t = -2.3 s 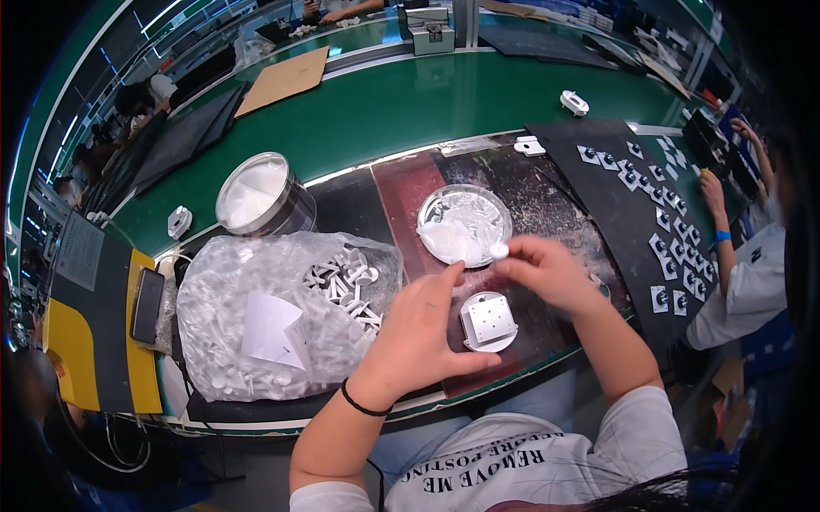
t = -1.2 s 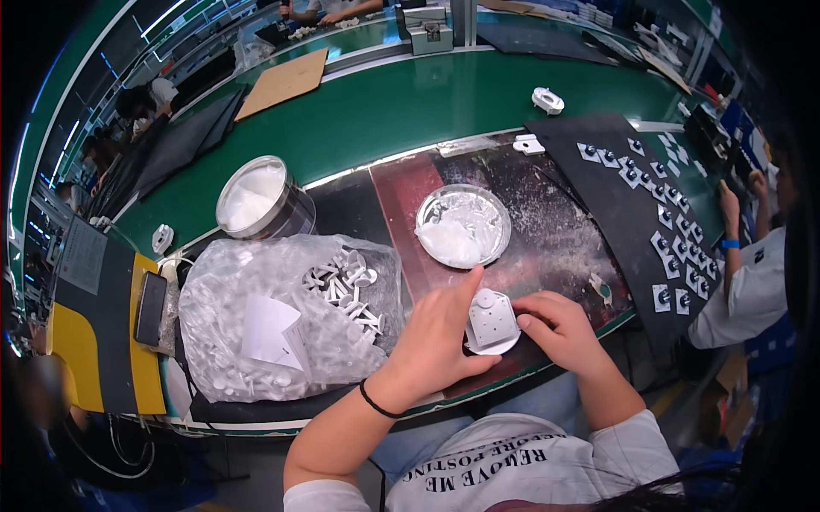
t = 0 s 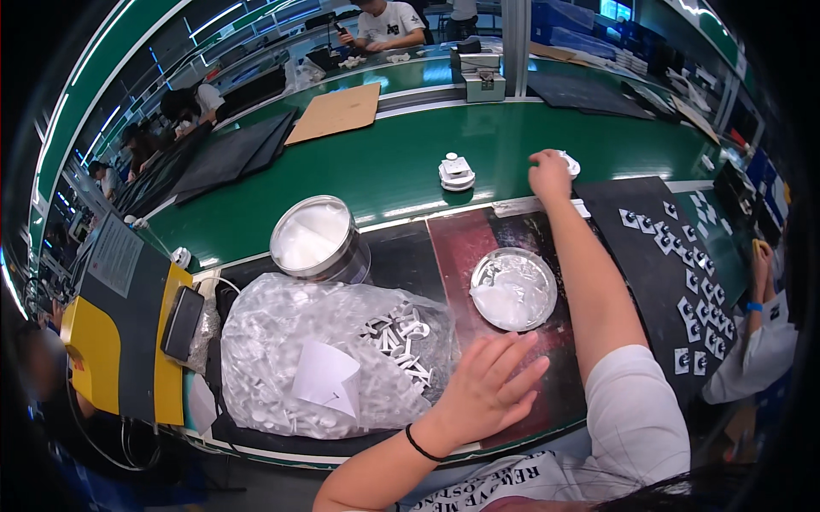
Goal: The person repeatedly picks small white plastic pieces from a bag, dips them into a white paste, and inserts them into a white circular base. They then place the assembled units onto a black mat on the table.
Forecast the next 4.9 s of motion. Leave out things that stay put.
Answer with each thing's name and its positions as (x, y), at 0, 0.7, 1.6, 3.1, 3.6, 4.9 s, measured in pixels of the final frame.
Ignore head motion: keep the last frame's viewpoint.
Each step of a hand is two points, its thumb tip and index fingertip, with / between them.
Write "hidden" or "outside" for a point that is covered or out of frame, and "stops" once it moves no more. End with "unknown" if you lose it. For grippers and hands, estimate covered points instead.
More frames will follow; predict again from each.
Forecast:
white circular base: (568, 164) (540, 298) (547, 398) (539, 389) (541, 385) (534, 385)
square metal plate with lens: (682, 361) (682, 361) (682, 361) (536, 389) stops
left hand: (532, 393)/(547, 359) (527, 385)/(497, 333) (516, 414)/(529, 346) (529, 417)/(540, 340) stops
right hand: (537, 167)/(534, 158) (565, 292)/(552, 270) (630, 383)/(634, 369) (549, 390)/(542, 381) (551, 384)/(541, 375) (538, 401)/(539, 386)

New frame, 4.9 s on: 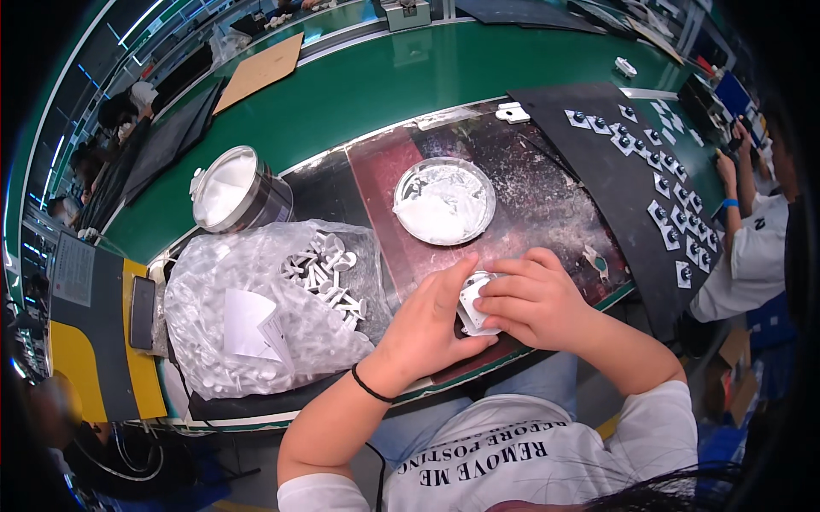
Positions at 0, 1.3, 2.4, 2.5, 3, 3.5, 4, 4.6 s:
small white plastic pin: hidden hidden (329, 238) (348, 235) (481, 189) (464, 184) (468, 186) (478, 176)
left hand: (487, 341)/(473, 251) (343, 267)/(348, 254) (327, 247)/(327, 231) (351, 247)/(350, 230) (417, 275)/(399, 228) (433, 287)/(426, 243) (436, 290)/(432, 247) (469, 322)/(449, 251)
right hand: (490, 324)/(486, 306) (540, 286)/(534, 272) (431, 242)/(413, 232) (427, 241)/(408, 229) (484, 196)/(480, 186) (472, 186)/(474, 180) (471, 188)/(474, 186) (483, 181)/(482, 176)

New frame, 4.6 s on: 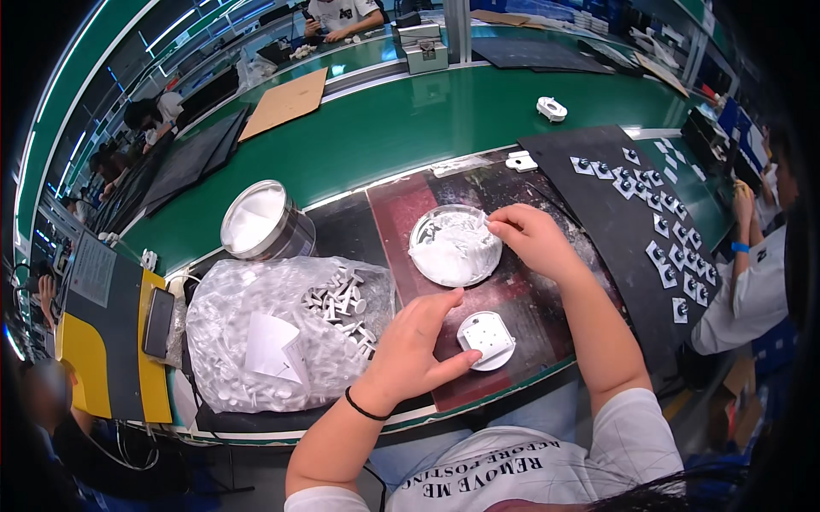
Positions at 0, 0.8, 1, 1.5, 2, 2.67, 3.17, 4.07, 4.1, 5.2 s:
white circular base: (486, 340) (486, 340) (486, 340) (486, 340) (486, 341) (486, 346) (485, 347) (492, 344) (492, 344) (448, 172)
small white plastic pin: (487, 223) (505, 237) (506, 237) (513, 230) (508, 287) (488, 310) (484, 310) (482, 321) (482, 322) (434, 143)
square metal plate with lens: (487, 337) (487, 337) (487, 337) (487, 337) (487, 337) (487, 337) (487, 337) (493, 345) (493, 345) (447, 161)
left hand: (473, 356)/(458, 292) (474, 368)/(456, 281) (473, 369)/(456, 280) (476, 371)/(461, 286) (484, 371)/(469, 281) (482, 370)/(467, 278) (481, 369)/(463, 276) (488, 378)/(464, 287) (487, 377)/(465, 291) (477, 346)/(452, 288)
right hand: (492, 227)/(491, 223) (514, 240)/(513, 232) (513, 240)/(513, 232) (521, 236)/(519, 226) (507, 300)/(495, 288) (486, 318)/(480, 307) (486, 320)/(481, 306) (516, 332)/(509, 315) (515, 331)/(508, 314) (477, 156)/(477, 159)

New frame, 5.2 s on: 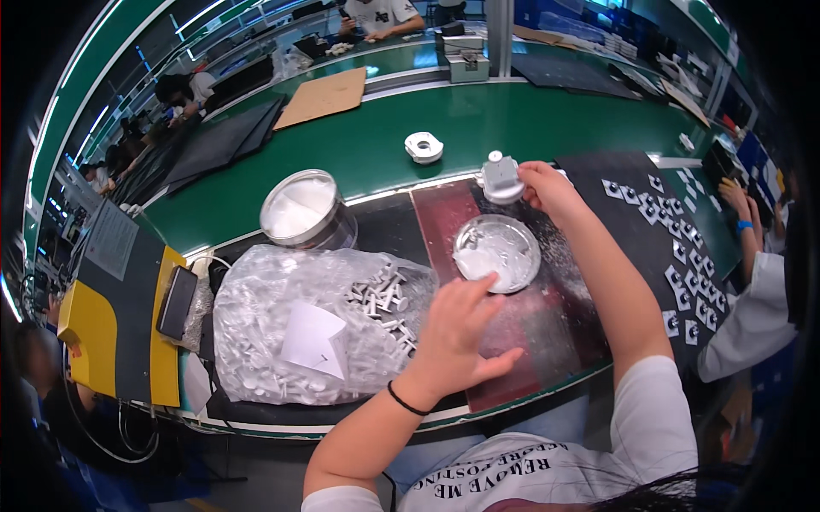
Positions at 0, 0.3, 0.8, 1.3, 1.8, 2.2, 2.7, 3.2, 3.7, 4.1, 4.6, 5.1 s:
white circular base: (502, 184) (465, 153) (427, 164) stops
white circular base: (424, 147) (424, 147) (393, 154) (484, 284) (496, 355) (501, 357) (503, 357) (504, 357) (516, 355) stops
small white plastic pin: (495, 156) (463, 135) (429, 147) (429, 147) (429, 147) (429, 147) (429, 147) (429, 147) hidden hidden hidden hidden
square metal plate with lens: (501, 174) (464, 144) (426, 157) (426, 157) (426, 157) (426, 157) (426, 157) (426, 157) hidden hidden hidden hidden
square metal plate with lens: (686, 304) (686, 304) (686, 304) (686, 304) (686, 304) (686, 304) (670, 324) (669, 331) (544, 352) (528, 352) stops
left hand: (512, 351)/(501, 293) (506, 344)/(507, 300) (481, 323)/(488, 296) (497, 334)/(421, 266) (505, 384)/(503, 314) (505, 393)/(505, 312) (502, 392)/(508, 315) (504, 390)/(508, 314) (518, 390)/(517, 306) (522, 384)/(522, 301) stops
right hand: (517, 171)/(515, 174) (485, 148)/(485, 151) (391, 179)/(386, 153) (503, 288)/(500, 250) (634, 353)/(639, 343) (638, 353)/(654, 335) (639, 350)/(648, 338) (645, 350)/(649, 342) (530, 350)/(530, 331) (519, 350)/(519, 338) stops

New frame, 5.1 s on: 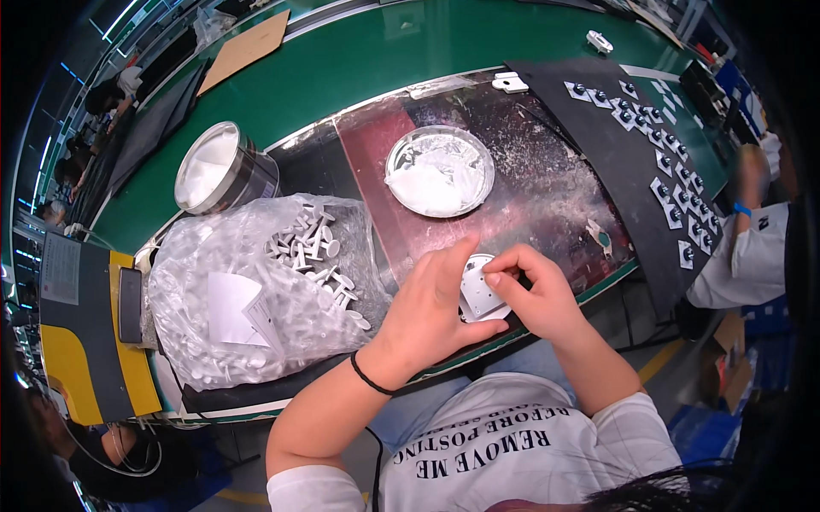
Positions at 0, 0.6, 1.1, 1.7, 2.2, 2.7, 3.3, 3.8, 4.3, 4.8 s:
small white plastic pin: hidden hidden hidden hidden hidden (337, 221) (435, 238) (468, 163) stops
left hand: (496, 328)/(472, 229) (496, 321)/(474, 225) (495, 321)/(467, 223) (487, 317)/(466, 223) (350, 269)/(338, 245) (351, 226)/(339, 215) (442, 267)/(419, 220) (437, 260)/(417, 216) stops
right hand: (489, 280)/(486, 273) (495, 289)/(484, 280) (491, 286)/(479, 277) (477, 370)/(477, 306) (552, 297)/(554, 256) (543, 276)/(541, 251) (460, 240)/(457, 224) (478, 167)/(476, 161) stops

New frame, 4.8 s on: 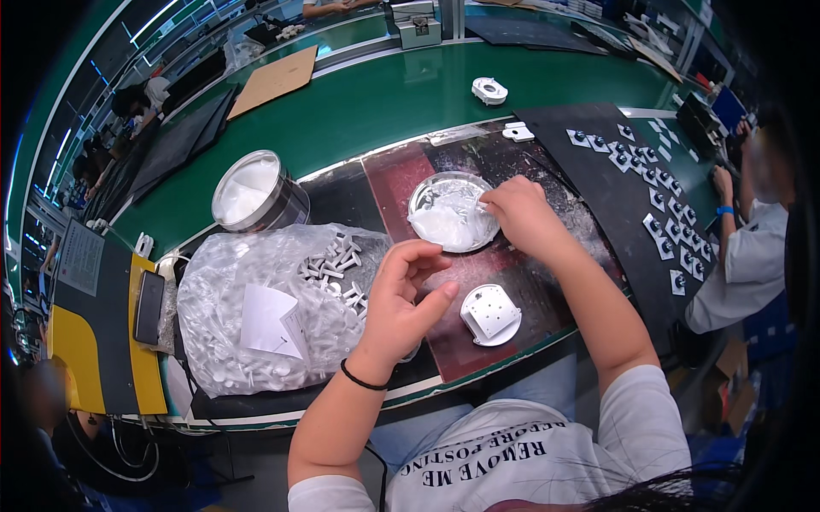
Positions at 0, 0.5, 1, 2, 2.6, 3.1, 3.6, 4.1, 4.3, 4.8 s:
white circular base: (491, 315) (491, 315) (492, 318) (499, 320) (460, 113) (419, 110) (394, 116) stops
white circular base: (488, 91) (488, 91) (488, 91) (488, 91) (488, 91) (488, 91) (307, 126) (469, 296) (494, 315) (508, 321)
small white plastic pin: (480, 205) (498, 259) (491, 279) (496, 296) (461, 90) (432, 94) (397, 100) stops
square metal plate with lens: (492, 311) (492, 311) (492, 311) (501, 321) (465, 106) (450, 106) (429, 106) (397, 108) stops
left hand: (451, 289)/(437, 249) (487, 347)/(454, 238) (489, 351)/(470, 247) (491, 356)/(474, 250) (428, 267)/(401, 210) (426, 262)/(418, 216) (423, 260)/(406, 211) (477, 325)/(449, 253) (482, 346)/(483, 280) (473, 347)/(478, 281)
right hand: (491, 209)/(486, 201) (499, 268)/(491, 257) (490, 293)/(481, 281) (519, 307)/(507, 288) (479, 106)/(478, 113) (438, 98)/(437, 94) (358, 137)/(371, 123) (498, 294)/(467, 284) (580, 311)/(583, 282) (648, 306)/(661, 288)

